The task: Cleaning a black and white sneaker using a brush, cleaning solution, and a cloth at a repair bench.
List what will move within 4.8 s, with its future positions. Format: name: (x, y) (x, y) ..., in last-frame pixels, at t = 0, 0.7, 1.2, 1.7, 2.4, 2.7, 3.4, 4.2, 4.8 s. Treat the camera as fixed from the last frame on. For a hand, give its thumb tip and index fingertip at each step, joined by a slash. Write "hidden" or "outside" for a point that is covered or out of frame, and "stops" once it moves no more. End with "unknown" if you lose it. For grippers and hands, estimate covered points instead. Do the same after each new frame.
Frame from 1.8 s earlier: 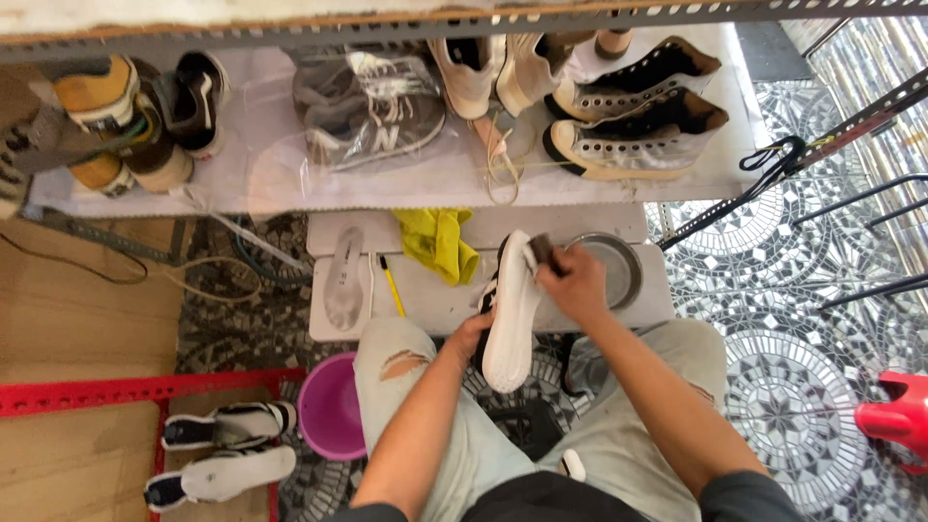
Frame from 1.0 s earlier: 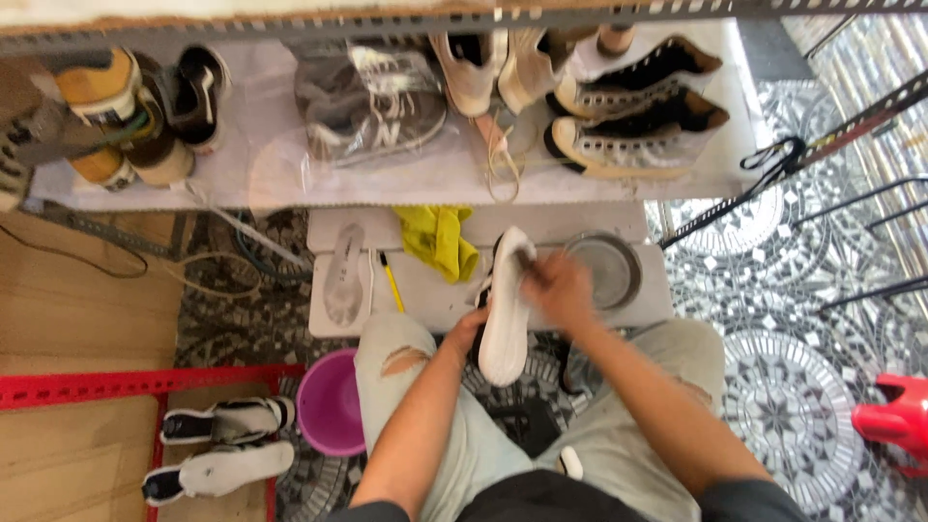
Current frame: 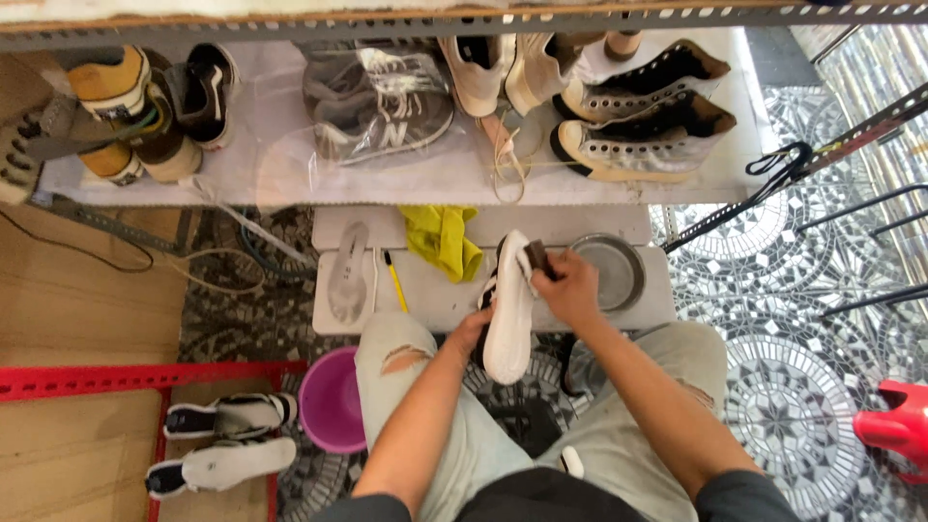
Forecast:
dark wooden scrub brush: (538, 260) (526, 273) (523, 294) (521, 299) (586, 257) (567, 241) (553, 254) (532, 284) (540, 277)
left hand: (493, 296)/(513, 297) (492, 303)/(511, 303) (493, 294)/(509, 294) (497, 298)/(512, 298) (506, 304)/(516, 290) (503, 318)/(515, 307) (501, 314)/(512, 306) (499, 305)/(509, 302) (498, 300)/(509, 302)
right hand: (527, 279)/(547, 284) (525, 279)/(541, 292) (517, 295)/(535, 311) (521, 304)/(534, 317) (588, 262)/(596, 256) (561, 253)/(577, 234) (546, 268)/(555, 262) (526, 301)/(535, 286) (528, 302)/(536, 299)

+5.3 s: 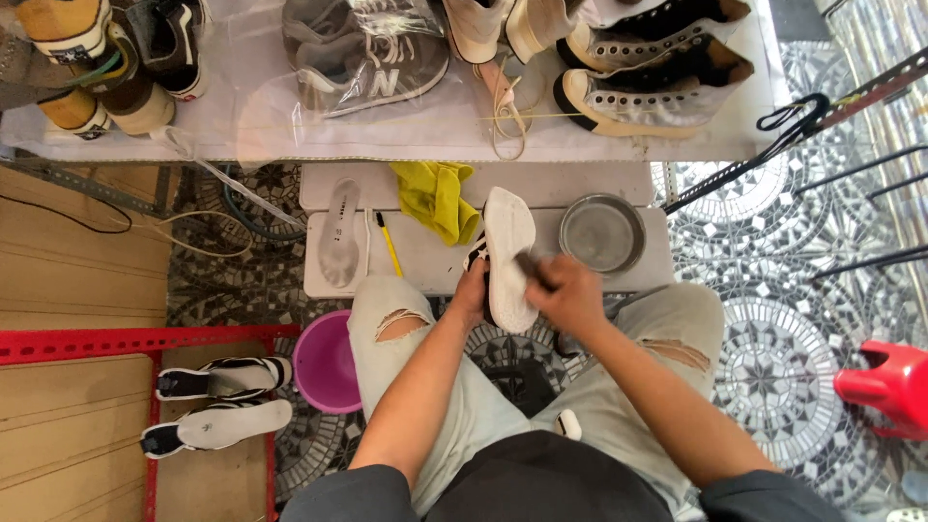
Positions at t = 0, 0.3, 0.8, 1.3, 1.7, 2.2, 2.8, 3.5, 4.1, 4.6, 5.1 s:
black and white sneaker: (506, 260) (507, 262) (515, 264) (518, 265) (510, 261) (508, 255) (510, 260) (503, 254) (487, 248) (491, 252) (475, 244)
dark wooden scrub brush: (532, 270) (540, 265) (532, 243) (545, 223) (531, 272) (534, 303) (533, 287) (523, 316) (533, 274) (526, 233) (514, 264)
left hand: (490, 262)/(501, 264) (491, 261)/(497, 262) (502, 269)/(510, 267) (518, 273)/(521, 271) (510, 263)/(512, 255) (512, 262)/(513, 256) (509, 258)/(508, 250) (493, 248)/(485, 241) (481, 258)/(500, 252) (454, 253)/(473, 250) (458, 249)/(476, 248)
right hand: (525, 289)/(537, 282) (533, 279)/(548, 275) (533, 257)/(542, 260) (547, 240)/(555, 225) (531, 286)/(537, 272) (536, 314)/(540, 296) (543, 301)/(542, 283) (530, 323)/(530, 305) (533, 285)/(544, 271) (515, 250)/(528, 246) (509, 274)/(522, 269)

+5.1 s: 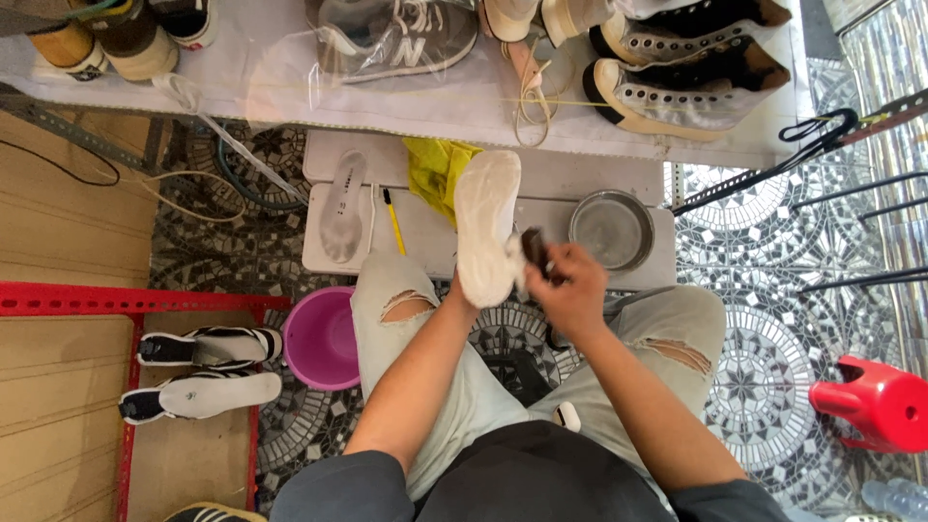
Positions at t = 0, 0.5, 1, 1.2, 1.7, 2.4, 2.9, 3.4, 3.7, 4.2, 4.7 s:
black and white sneaker: (486, 228) (485, 236) (488, 233) (498, 223) (535, 262) (538, 276) (537, 274) (534, 269) (528, 255) (540, 275) (539, 286)
dark wooden scrub brush: (532, 252) (515, 284) (527, 284) (569, 247) (522, 288) (590, 223) (588, 232) (575, 266) (560, 290) (574, 263) (588, 229)
left hand: (468, 231)/(486, 231) (465, 233)/(481, 235) (464, 230)/(485, 235) (476, 227)/(486, 221) (510, 255)/(524, 249) (521, 258)/(539, 252) (518, 259)/(537, 255) (507, 252)/(530, 257) (501, 247)/(523, 247) (519, 255)/(535, 250) (529, 266)/(543, 256)
right hand: (527, 262)/(540, 258) (513, 291)/(531, 280) (524, 290)/(540, 276) (561, 263)/(577, 245) (532, 282)/(540, 270) (568, 248)/(593, 247) (571, 268)/(587, 264) (550, 296)/(566, 291) (555, 312)/(566, 292) (556, 285)/(567, 280) (569, 257)/(581, 251)

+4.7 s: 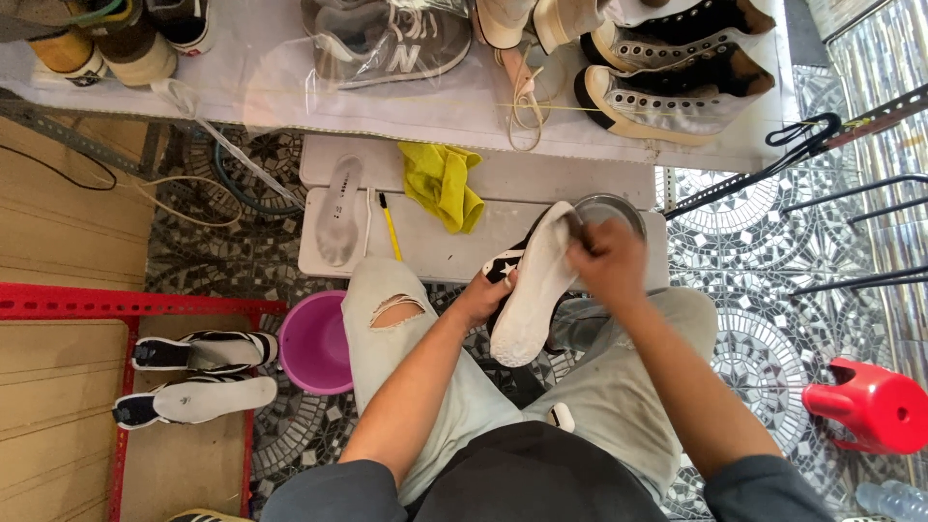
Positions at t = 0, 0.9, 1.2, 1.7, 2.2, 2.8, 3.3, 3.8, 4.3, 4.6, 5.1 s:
black and white sneaker: (531, 284) (534, 286) (531, 290) (539, 287) (536, 294) (538, 289) (531, 270) (515, 261) (500, 255) (498, 251) (517, 270)
dark wooden scrub brush: (577, 228) (564, 241) (568, 240) (614, 205) (570, 254) (562, 279) (572, 261) (544, 300) (558, 285) (564, 298) (551, 261)
left hand: (521, 265)/(534, 255) (523, 274)/(539, 261) (516, 272)/(531, 259) (522, 278)/(537, 263) (528, 285)/(537, 269) (526, 276)/(537, 262) (510, 255)/(521, 245) (499, 244)/(503, 242) (491, 243)/(481, 239) (484, 237)/(478, 231) (519, 261)/(521, 266)
right hand: (559, 255)/(571, 249) (563, 247)/(585, 246) (568, 239)/(590, 241) (600, 222)/(620, 201) (571, 258)/(579, 247) (555, 298)/(562, 283) (555, 281)/(570, 285) (543, 308)/(557, 308) (558, 287)/(571, 278) (564, 295)/(579, 288) (544, 270)/(553, 250)

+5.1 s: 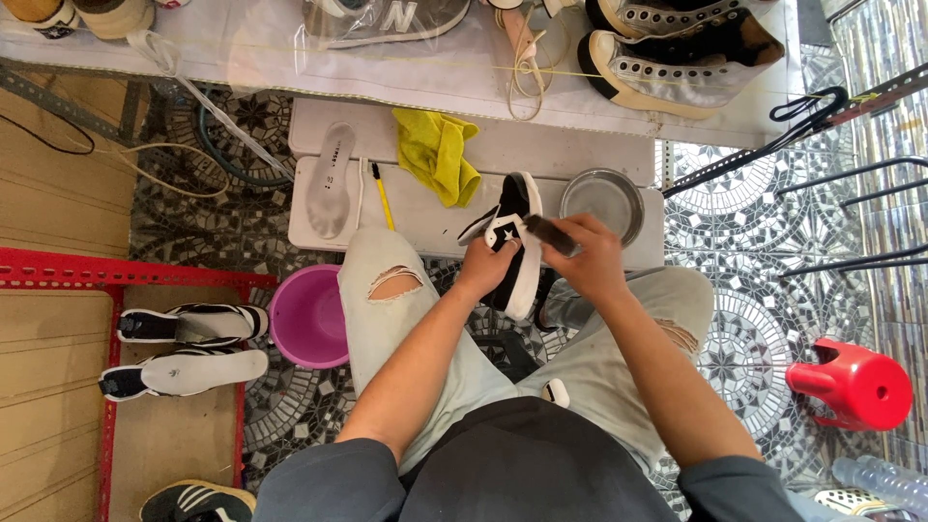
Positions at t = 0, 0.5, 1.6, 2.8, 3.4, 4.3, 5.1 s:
black and white sneaker: (513, 244) (502, 238) (531, 244) (546, 276) (495, 247) (533, 277) (530, 264)
dark wooden scrub brush: (550, 233) (525, 296) (563, 243) (628, 202) (619, 189) (596, 209) (587, 214)
left hand: (516, 234)/(518, 241) (503, 229)/(501, 244) (530, 252)/(529, 251) (533, 297)/(541, 280) (513, 266)/(535, 253) (516, 265)/(530, 256) (514, 258)/(526, 238)
right hand: (542, 243)/(551, 223) (523, 306)/(526, 286) (559, 261)/(566, 237) (632, 210)/(641, 190) (619, 193)/(638, 173) (593, 215)/(613, 190) (598, 215)/(613, 207)

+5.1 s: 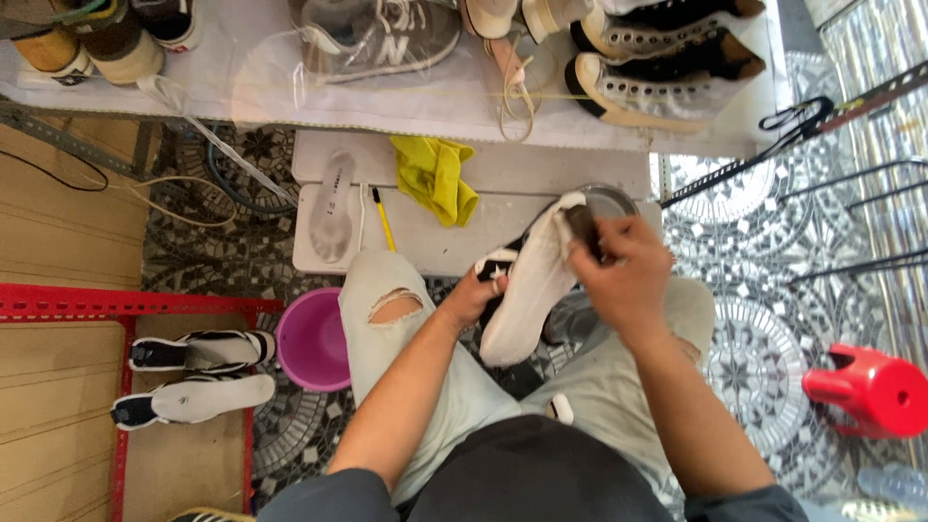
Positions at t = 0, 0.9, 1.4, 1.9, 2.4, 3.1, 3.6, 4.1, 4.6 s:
black and white sneaker: (528, 280) (501, 238) (486, 236) (480, 241) (484, 220) (527, 250) (520, 260) (528, 257) (529, 263)
dark wooden scrub brush: (580, 229) (536, 268) (564, 251) (525, 268) (526, 254) (567, 220) (545, 281) (554, 261) (549, 284)
left hand: (512, 275)/(523, 254) (468, 233)/(488, 230) (475, 222)/(481, 220) (484, 234)/(481, 231) (507, 246)/(503, 235) (516, 260)/(523, 241) (513, 262)/(507, 281) stops
right hand: (591, 230)/(605, 222) (529, 272)/(547, 265) (561, 257)/(579, 247) (529, 274)/(538, 259) (529, 262)/(537, 244) (563, 232)/(569, 210) (549, 287)/(557, 274) (550, 283)/(564, 276) (546, 297)/(557, 283)

